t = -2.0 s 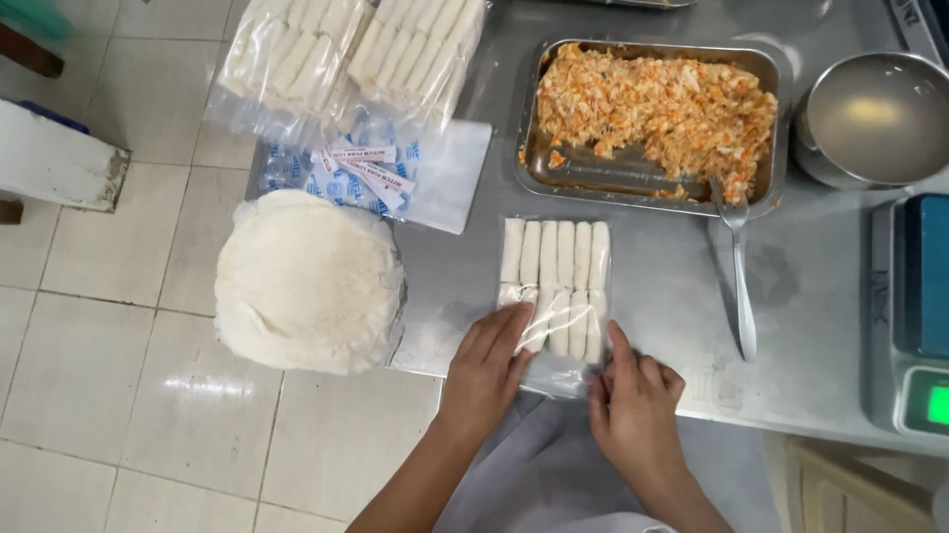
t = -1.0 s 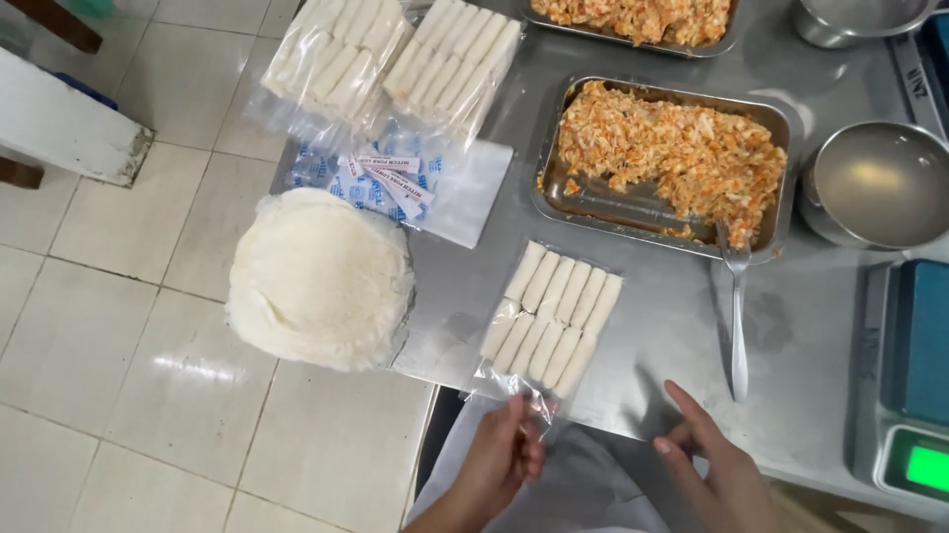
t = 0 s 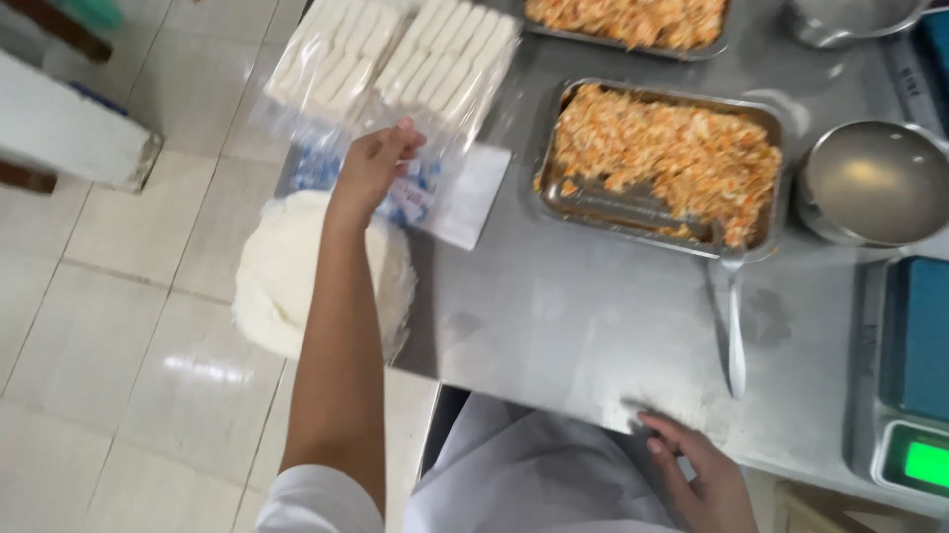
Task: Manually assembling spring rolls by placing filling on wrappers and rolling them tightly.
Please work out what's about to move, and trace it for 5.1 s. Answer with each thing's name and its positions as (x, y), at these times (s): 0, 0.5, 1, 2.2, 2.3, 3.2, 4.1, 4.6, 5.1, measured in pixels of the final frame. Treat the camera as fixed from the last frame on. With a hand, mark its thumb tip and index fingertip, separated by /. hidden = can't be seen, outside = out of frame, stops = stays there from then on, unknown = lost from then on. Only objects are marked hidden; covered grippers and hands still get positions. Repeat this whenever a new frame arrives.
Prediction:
small bunch of round wrappers: (304, 277) (314, 286) (356, 318) (606, 341) (603, 336) (602, 358) (612, 353) (617, 366) (619, 343)
left hand: (402, 134)/(414, 143) (381, 314)/(370, 298) (319, 279)/(347, 282) (594, 376)/(604, 371) (624, 405)/(627, 369) (632, 348)/(637, 349) (623, 328)/(620, 328) (581, 309)/(590, 314) (401, 288)/(417, 313)
right hand: (655, 450)/(642, 423) (656, 453)/(642, 432) (649, 450)/(624, 434) (646, 407)/(650, 381) (647, 403)/(649, 373) (684, 403)/(677, 389) (686, 350)/(700, 384) (696, 337)/(690, 370) (720, 333)/(712, 348)

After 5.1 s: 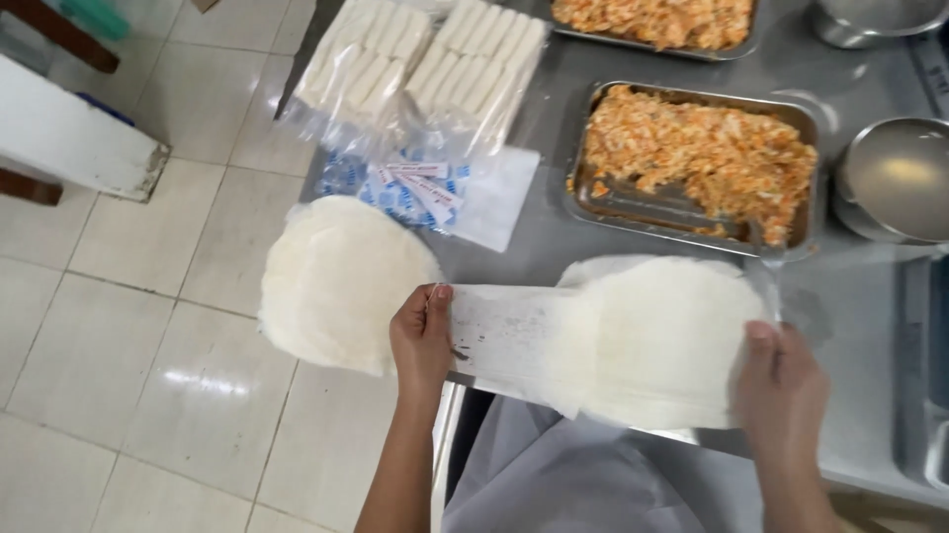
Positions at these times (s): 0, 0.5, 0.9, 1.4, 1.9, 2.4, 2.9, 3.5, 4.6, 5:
metal fork: (774, 293) (774, 293) (774, 293) (774, 293) (725, 219) (794, 214) (698, 317) (738, 344) (768, 307) (768, 307)
small bunch of round wrappers: (652, 341) (622, 355) (375, 252) stops
spring roll wrapper: (501, 335) (393, 348) (592, 340) (624, 326) (624, 326) (624, 326) (624, 326) (605, 340) (614, 319) (614, 323)
left hand: (440, 286)/(455, 311) (311, 323)/(338, 318) (600, 334)/(608, 291) (571, 335)/(602, 322) (580, 261)/(574, 249) (577, 203)/(567, 190) (557, 259)/(548, 244) (600, 392)/(596, 395) (599, 318)/(617, 302) (623, 296)/(616, 297)
right hand: (763, 329)/(752, 344) (650, 323)/(640, 301) (721, 300)/(713, 281) (757, 361)/(765, 335) (752, 267)/(730, 233) (858, 266)/(820, 230) (758, 358)/(709, 313) (786, 401)/(748, 368) (606, 359)/(601, 335) (627, 366)/(618, 334)

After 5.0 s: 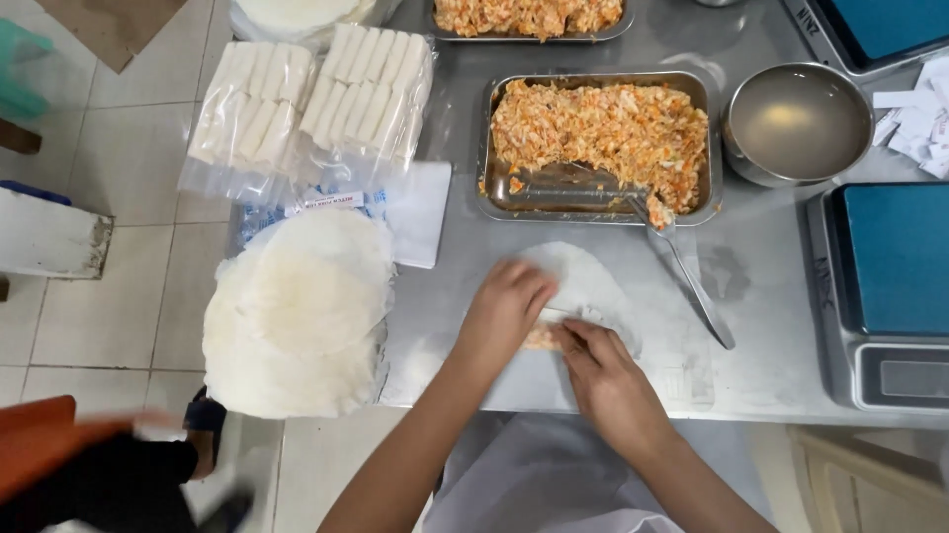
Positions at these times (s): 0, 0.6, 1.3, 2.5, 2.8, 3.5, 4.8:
spring roll wrapper: (564, 314) (545, 327) (571, 322) (558, 333) (548, 359) (549, 358) (565, 328)
left hand: (555, 291)/(550, 293) (514, 355)/(518, 336) (536, 354)/(562, 336) (541, 361)/(567, 347) (549, 396)/(561, 380) (542, 383)/(540, 369) (560, 338)/(556, 316)
right hand: (572, 359)/(557, 330) (562, 355)/(562, 344) (565, 359)/(567, 304) (730, 227)/(773, 181) (566, 396)/(529, 323) (559, 386)/(554, 365) (571, 333)/(566, 306)

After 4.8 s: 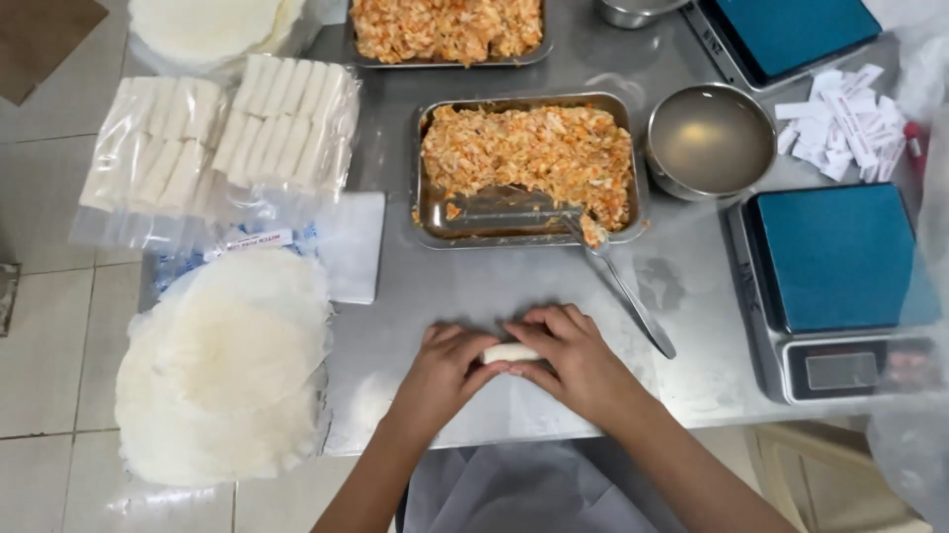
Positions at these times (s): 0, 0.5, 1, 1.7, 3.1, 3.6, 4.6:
small bunch of round wrappers: (237, 341) (237, 341) (237, 341) (231, 338) (508, 361) (504, 360) (509, 371)
spring roll wrapper: (509, 352) (512, 358) (560, 410) (702, 280) stops
left hand: (504, 363)/(499, 341) (504, 366)/(495, 355) (557, 427)/(560, 404) (292, 368)/(283, 360) (574, 413)/(560, 365) (529, 395)/(555, 374) (524, 341)/(517, 339)

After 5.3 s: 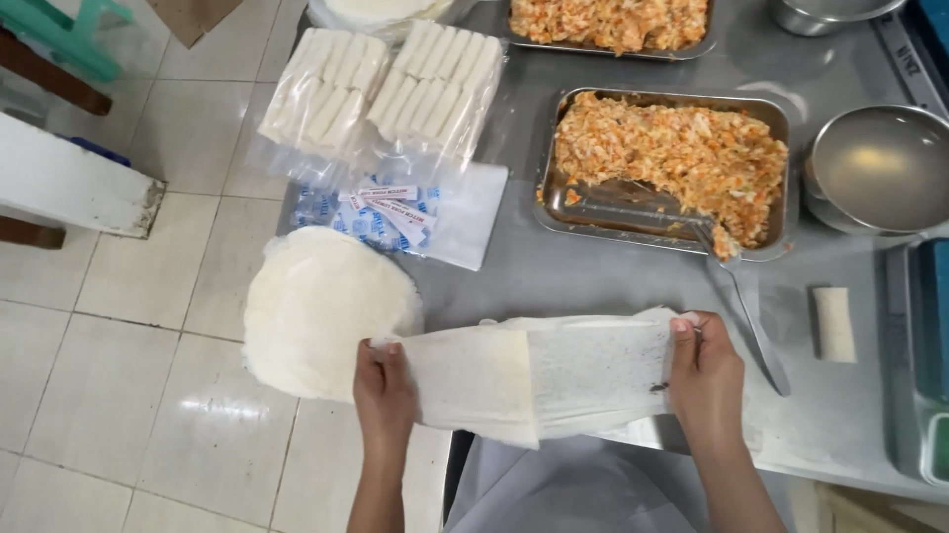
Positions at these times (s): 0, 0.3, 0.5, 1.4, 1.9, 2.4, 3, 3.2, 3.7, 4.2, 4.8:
metal fork: (743, 308) (743, 308) (743, 308) (752, 285) (753, 253) (766, 259) (670, 191) (756, 240) (806, 217) (701, 277) (671, 377)
small bunch of round wrappers: (467, 382) (417, 344) (347, 317) (327, 317) stops
spring roll wrapper: (601, 373) (585, 346) (624, 331) (598, 312) (598, 312) (598, 312) (598, 312) (598, 312) (598, 312) (598, 312) (573, 309)
left hand: (389, 346)/(391, 366) (337, 320)/(338, 341) (286, 308)/(286, 326) (569, 278)/(535, 263) (683, 478)/(699, 476) (535, 359)/(568, 338) (541, 218)/(535, 202) (547, 224)/(534, 206) (544, 225)/(532, 209) (528, 243)/(511, 221) (564, 383)/(560, 383)
right hand: (683, 319)/(677, 330) (678, 314)/(676, 324) (710, 316)/(708, 326) (769, 334)/(772, 303) (790, 304)/(768, 254) (800, 309)/(777, 257) (699, 224)/(666, 196) (829, 287)/(765, 233) (882, 285)/(836, 241) (773, 319)/(723, 281) (722, 403)/(683, 378)

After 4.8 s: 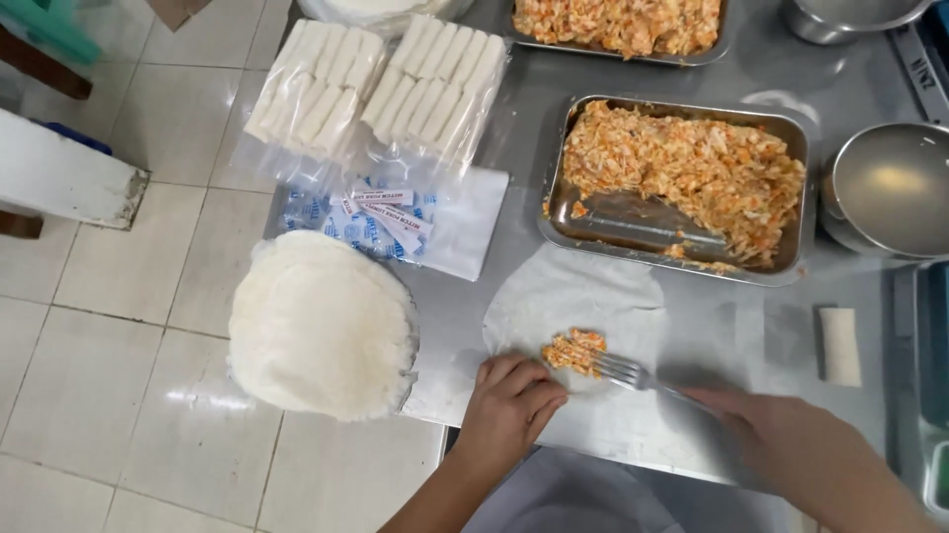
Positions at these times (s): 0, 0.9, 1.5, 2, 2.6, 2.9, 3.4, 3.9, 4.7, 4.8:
metal fork: (675, 392) (752, 314) (753, 328) stops
spring roll wrapper: (575, 318) (588, 341) (585, 345) (571, 361) (565, 343) (599, 358) (578, 348) (577, 364) (571, 404) (572, 393)
left hand: (565, 396)/(561, 396) (564, 334)/(565, 328) (591, 241)/(606, 235) (570, 398)/(567, 393) (501, 371)/(519, 356) (558, 388)/(601, 378) (590, 392)/(601, 343) (565, 406)/(588, 390) (573, 439)/(565, 417) (572, 433)/(563, 409)
right hand: (725, 420)/(686, 392) (753, 372)/(749, 347) (584, 400)/(563, 365) (583, 410)/(573, 391) (542, 378)/(533, 363) (607, 398)/(614, 353) (582, 394)/(613, 324) (822, 296)/(852, 259) (592, 438)/(589, 420) (596, 424)/(586, 403)

